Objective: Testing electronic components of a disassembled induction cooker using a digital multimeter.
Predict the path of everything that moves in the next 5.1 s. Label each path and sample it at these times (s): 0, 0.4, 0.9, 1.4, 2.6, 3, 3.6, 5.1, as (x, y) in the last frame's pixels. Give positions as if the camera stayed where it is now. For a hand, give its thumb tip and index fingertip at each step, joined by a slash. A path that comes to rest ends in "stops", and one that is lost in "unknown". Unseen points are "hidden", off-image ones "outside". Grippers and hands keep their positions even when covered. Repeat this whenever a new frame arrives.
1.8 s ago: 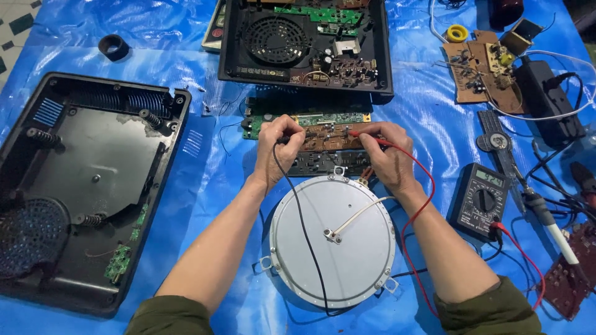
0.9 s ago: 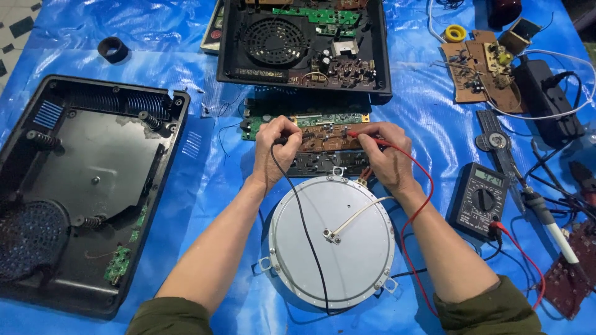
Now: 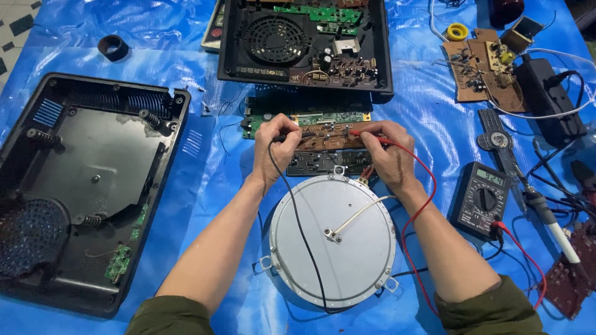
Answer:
left hand: (300, 133)/(300, 134) (300, 132)/(300, 133) (301, 134)/(301, 136) (309, 139)/(307, 140) stops

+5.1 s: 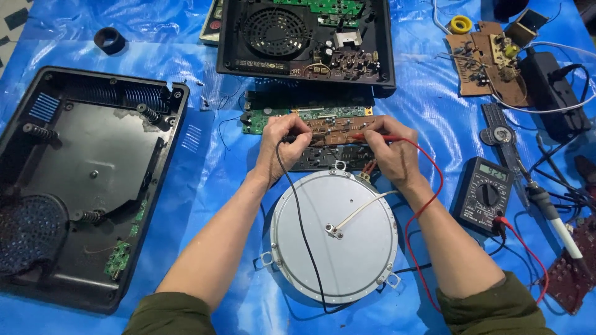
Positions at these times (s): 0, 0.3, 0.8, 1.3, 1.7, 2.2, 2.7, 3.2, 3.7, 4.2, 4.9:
red multimeter probe: (377, 137) (377, 137) (375, 138) (376, 137) (383, 135) (397, 131) (395, 132) (395, 131) (395, 121) (396, 123) (401, 120)
right hand: (365, 131)/(362, 133) (367, 131)/(363, 133) (364, 133)/(361, 133) (364, 132)/(360, 133) (370, 129)/(365, 130) (385, 125)/(381, 128) (386, 125)/(381, 129) (384, 124)/(380, 128) (382, 111)/(384, 121) (384, 110)/(383, 124) (402, 106)/(397, 119)

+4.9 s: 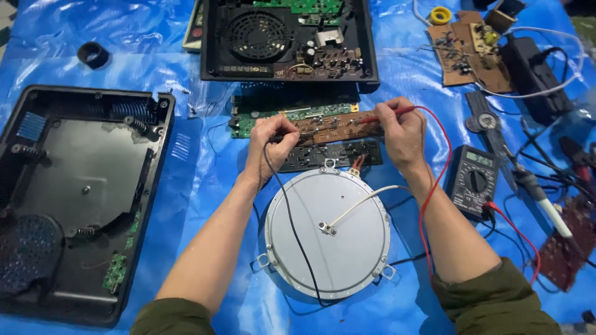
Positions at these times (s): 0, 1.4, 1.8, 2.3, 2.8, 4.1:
red multimeter probe: (386, 114) (389, 138) (389, 138) (390, 138) (391, 136) (384, 147)
right hand: (385, 101)/(381, 114) (379, 131)/(377, 131) (381, 131)/(379, 131) (378, 131)/(376, 130) (381, 129)/(378, 129) (368, 138)/(369, 138)

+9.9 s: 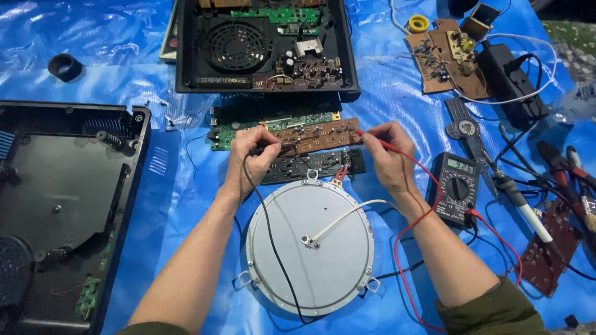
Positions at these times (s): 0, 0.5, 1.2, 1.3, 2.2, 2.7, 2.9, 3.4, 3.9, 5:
right hand: (366, 135)/(370, 134) (369, 134)/(367, 128) (367, 134)/(365, 127) (370, 132)/(368, 127) (362, 136)/(358, 130) (360, 135)/(357, 131) (361, 134)/(358, 131) (362, 133)/(358, 130) (362, 135)/(358, 134) (359, 139)/(357, 137)

